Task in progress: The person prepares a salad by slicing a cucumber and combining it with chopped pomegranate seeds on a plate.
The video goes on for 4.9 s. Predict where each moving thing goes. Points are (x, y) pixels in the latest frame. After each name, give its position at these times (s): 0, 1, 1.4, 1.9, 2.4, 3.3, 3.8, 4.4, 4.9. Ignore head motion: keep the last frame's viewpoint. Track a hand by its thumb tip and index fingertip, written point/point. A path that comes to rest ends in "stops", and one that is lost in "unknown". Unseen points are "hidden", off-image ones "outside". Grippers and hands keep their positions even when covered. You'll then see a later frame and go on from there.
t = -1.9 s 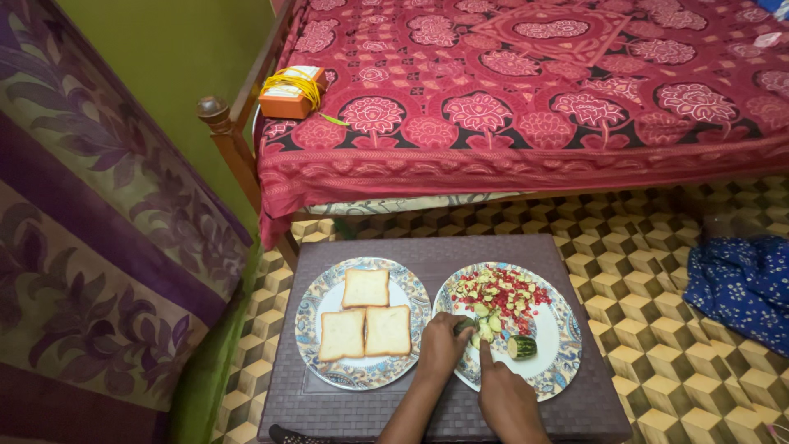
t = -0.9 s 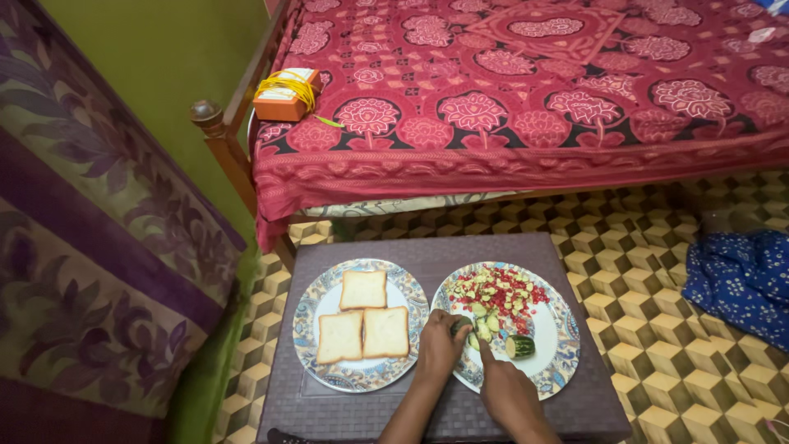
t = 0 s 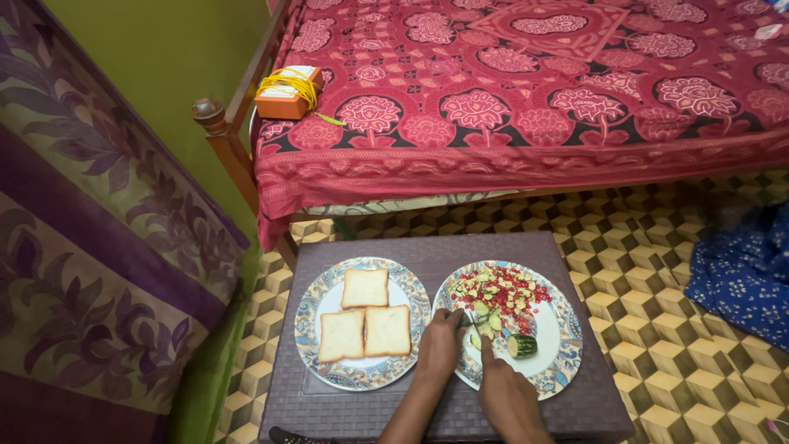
right hand: (493, 377)/(489, 337) (492, 376)/(485, 337) (480, 365)/(480, 331) (485, 380)/(484, 342) (485, 382)/(484, 343) (494, 359)/(493, 330) (489, 362)/(488, 334) (485, 369)/(485, 336) (488, 377)/(482, 337)

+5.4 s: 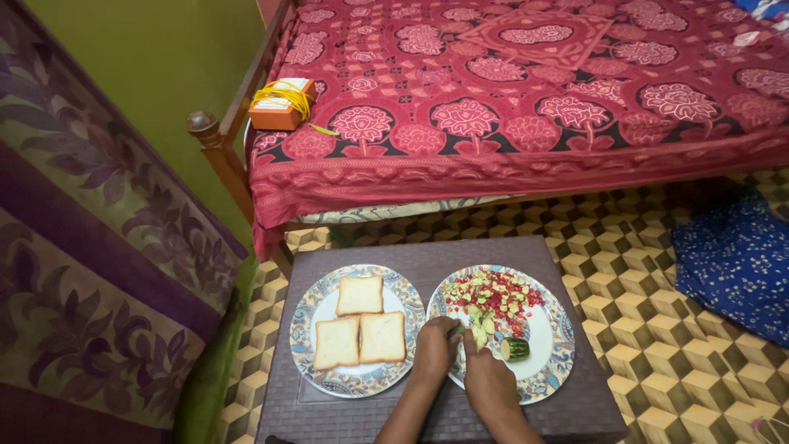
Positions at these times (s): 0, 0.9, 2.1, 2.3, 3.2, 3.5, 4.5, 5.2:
small kitchen knife: (466, 331) (469, 337) (472, 346) (472, 347) (469, 334) (471, 334) (475, 345) (475, 344)
right hand: (476, 362)/(471, 331) (478, 378)/(478, 345) (485, 384)/(481, 356) (485, 386)/(483, 358) (474, 372)/(477, 336) (475, 368)/(476, 343) (488, 387)/(485, 361) (490, 386)/(488, 358)

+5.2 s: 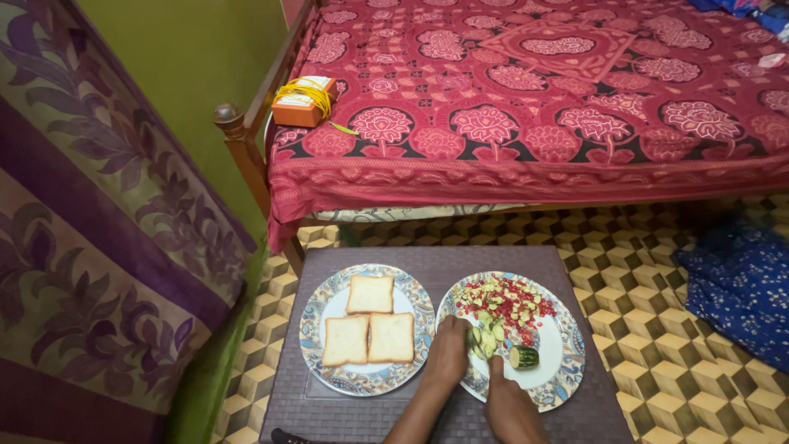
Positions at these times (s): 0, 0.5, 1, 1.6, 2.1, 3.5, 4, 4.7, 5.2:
small kitchen knife: (485, 349) (482, 346) (484, 344) (480, 333) (484, 347) (479, 338) (477, 335) (474, 330) (476, 338)
right hand: (499, 392)/(497, 364) (494, 384)/(495, 363) (494, 381)/(493, 355) (487, 364)/(489, 338) (494, 389)/(492, 361) (491, 379)/(490, 347) (488, 374)/(485, 342) (480, 361)/(479, 335) (485, 378)/(483, 350)

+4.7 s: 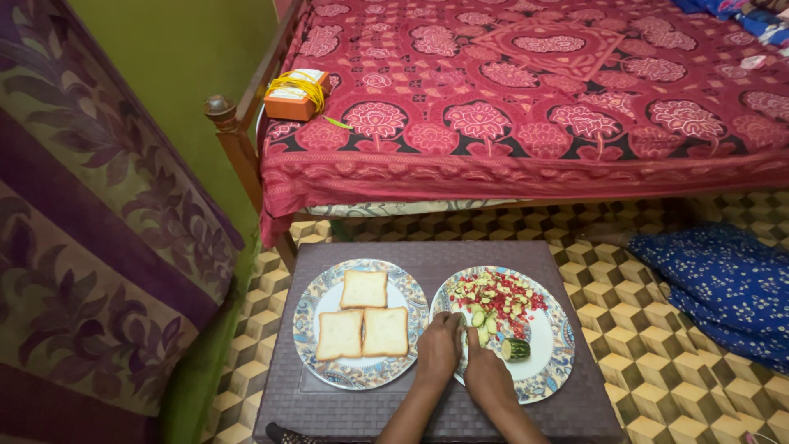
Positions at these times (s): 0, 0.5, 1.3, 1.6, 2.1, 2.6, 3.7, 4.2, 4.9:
right hand: (473, 355)/(472, 329) (478, 371)/(476, 344) (488, 377)/(490, 345) (488, 364)/(489, 341) (483, 371)/(482, 340) (485, 371)/(483, 340) (488, 380)/(480, 350) (489, 361)/(490, 331) (488, 374)/(486, 339)

